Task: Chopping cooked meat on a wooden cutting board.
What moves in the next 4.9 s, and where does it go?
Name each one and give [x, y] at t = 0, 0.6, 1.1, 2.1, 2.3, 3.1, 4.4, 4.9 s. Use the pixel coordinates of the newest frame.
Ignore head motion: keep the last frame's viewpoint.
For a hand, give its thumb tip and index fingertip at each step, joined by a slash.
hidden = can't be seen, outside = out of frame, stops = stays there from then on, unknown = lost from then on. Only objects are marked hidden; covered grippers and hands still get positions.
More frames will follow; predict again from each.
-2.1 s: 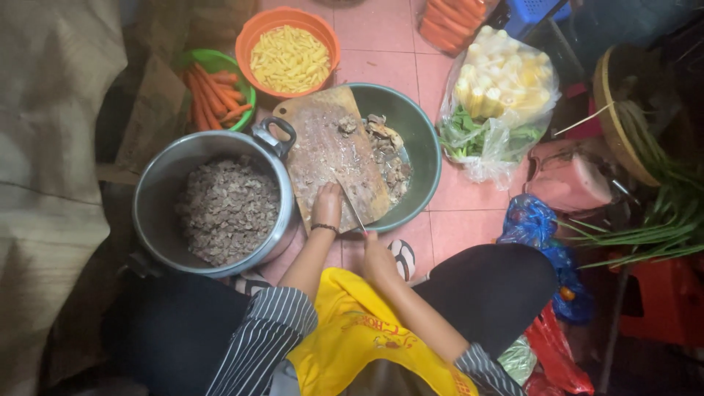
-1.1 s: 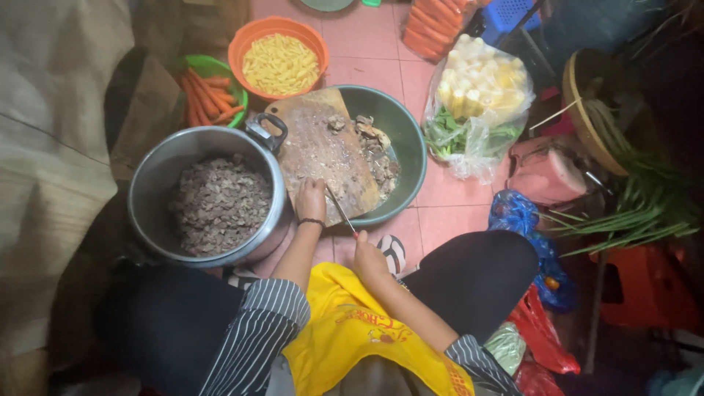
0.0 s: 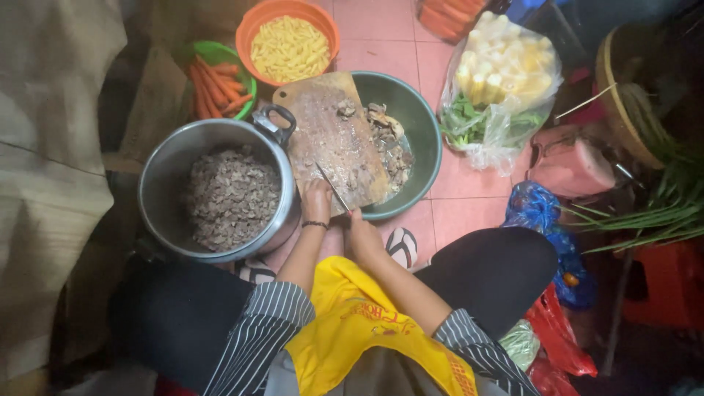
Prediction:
red-handled kitchen knife: [337, 192] [352, 208] [344, 200] [441, 152] [434, 156] [379, 182] [351, 195] [352, 206]
piece of cooked meat: [345, 110] [345, 110] [345, 110] [345, 110] [345, 110] [341, 184] [336, 183] [332, 187]
left hand: [328, 190]/[328, 187] [328, 189]/[327, 186] [319, 177]/[318, 168] [292, 143]/[283, 144] [300, 130]/[291, 124] [343, 184]/[340, 174] [340, 189]/[333, 181] [334, 187]/[331, 183]
right hand: [353, 230]/[357, 215] [369, 244]/[375, 231] [355, 236]/[363, 226] [445, 195]/[453, 194] [441, 196]/[449, 193] [400, 217]/[406, 215] [365, 231]/[371, 226] [373, 237]/[378, 232]

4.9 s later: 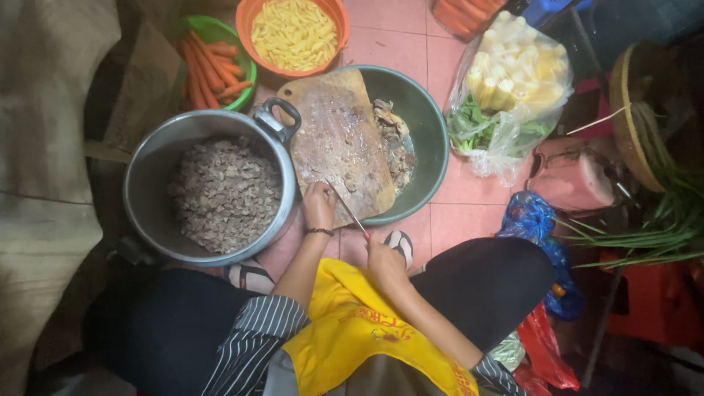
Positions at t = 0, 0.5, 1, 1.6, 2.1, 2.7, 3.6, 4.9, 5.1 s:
red-handled kitchen knife: [350, 213] [333, 188] [361, 206] [355, 206] [353, 206] [347, 204] [365, 193] [354, 207] [357, 204]
piece of cooked meat: [329, 191] [327, 185] [337, 189] [339, 186] [337, 190] [331, 194] [344, 179] [332, 188] [331, 186]
left hand: [332, 192]/[330, 189] [327, 189]/[327, 189] [340, 199]/[340, 187] [343, 196]/[338, 186] [337, 197]/[335, 190] [333, 199]/[331, 193] [337, 187]/[336, 175] [334, 189]/[332, 179] [325, 188]/[331, 182]
right hand: [369, 248]/[374, 242] [351, 219]/[354, 217] [375, 250]/[384, 240] [369, 241]/[374, 232] [373, 239]/[378, 237] [369, 239]/[373, 234] [381, 228]/[387, 226] [372, 238]/[379, 235] [377, 238]/[382, 233]

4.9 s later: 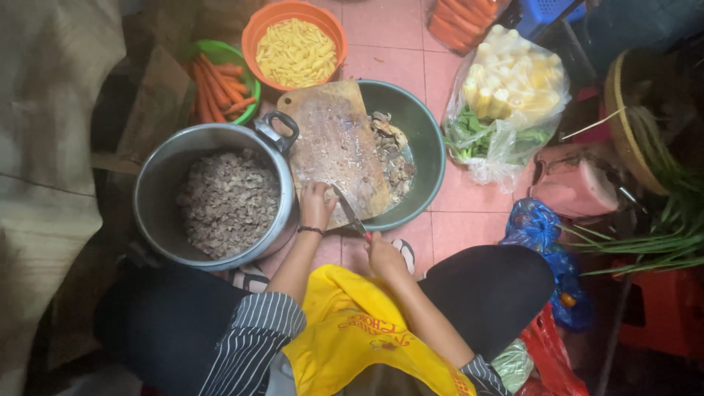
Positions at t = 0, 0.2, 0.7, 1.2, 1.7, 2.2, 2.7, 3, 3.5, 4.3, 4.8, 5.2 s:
red-handled kitchen knife: [351, 213] [353, 210] [337, 199] [337, 202] [338, 218] [338, 211] [480, 142] [407, 133] [233, 333] [493, 86] [484, 90] [476, 85]
piece of cooked meat: [329, 195] [328, 194] [327, 199] [325, 191] [321, 198] [322, 199] [334, 178] [333, 179] hidden hidden hidden hidden
left hand: [331, 196]/[328, 187] [322, 196]/[328, 190] [325, 199]/[328, 194] [329, 198]/[327, 194] [321, 201]/[318, 196] [319, 196]/[314, 189] [336, 191]/[341, 183] [334, 191]/[335, 182] [272, 173]/[260, 165] [381, 175]/[375, 176] [391, 192]/[391, 172] [406, 194]/[407, 177]
right hand: [368, 243]/[375, 241] [373, 243]/[378, 239] [350, 234]/[357, 229] [351, 240]/[359, 232] [354, 256]/[362, 247] [353, 242]/[357, 235] [473, 181]/[475, 180] [426, 213]/[412, 202] [373, 361]/[353, 319] [481, 132]/[482, 134] [477, 132]/[478, 137] [473, 128]/[472, 128]

